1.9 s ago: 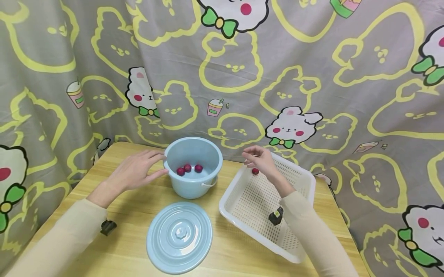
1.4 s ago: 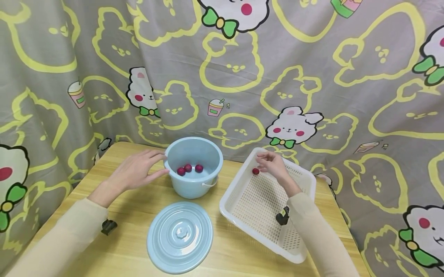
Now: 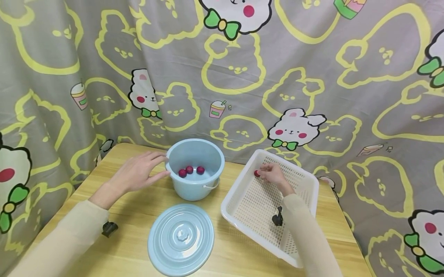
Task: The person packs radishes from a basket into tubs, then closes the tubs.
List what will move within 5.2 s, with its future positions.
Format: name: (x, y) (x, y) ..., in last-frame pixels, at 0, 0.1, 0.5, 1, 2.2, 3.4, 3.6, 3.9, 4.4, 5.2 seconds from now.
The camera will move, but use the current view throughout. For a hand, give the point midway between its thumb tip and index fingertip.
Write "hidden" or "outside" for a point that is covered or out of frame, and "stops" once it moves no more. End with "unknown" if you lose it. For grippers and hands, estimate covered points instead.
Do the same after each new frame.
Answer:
small red radish: (257, 173) (257, 173) (256, 174) (256, 175) (254, 163) (218, 159) (202, 185) stops
left hand: (168, 167) (168, 167) (168, 167) (168, 167) (168, 167) (168, 168) (168, 168) (168, 168) (168, 168) (160, 185)
right hand: (260, 171) (260, 171) (257, 174) (257, 175) (253, 163) (215, 157) (211, 158) (206, 159) (205, 160) (216, 190)

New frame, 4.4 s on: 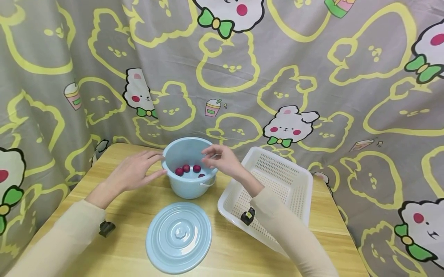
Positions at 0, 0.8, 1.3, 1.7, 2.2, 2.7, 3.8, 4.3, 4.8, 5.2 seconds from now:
left hand: (164, 167) (157, 184) (155, 205) (158, 223) (156, 233) (155, 241) (154, 245) stops
right hand: (202, 158) (213, 187) (201, 224) (200, 245) (205, 252) (202, 249) (199, 249) (198, 249) (197, 257) (203, 252)

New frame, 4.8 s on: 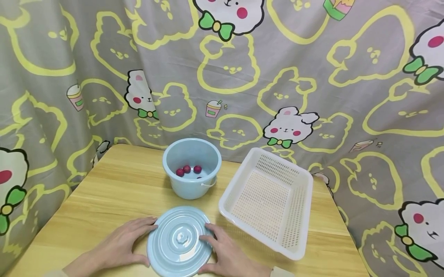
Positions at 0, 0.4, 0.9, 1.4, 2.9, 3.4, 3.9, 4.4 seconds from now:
light blue round lid: (180, 241) (181, 240) (180, 240) (181, 239) (180, 212) (183, 190) (188, 172) (192, 165)
left hand: (154, 247) (154, 247) (156, 248) (156, 249) (147, 226) (152, 202) (160, 182) (166, 174)
right hand: (197, 257) (204, 252) (202, 252) (202, 254) (209, 228) (212, 202) (214, 181) (215, 173)

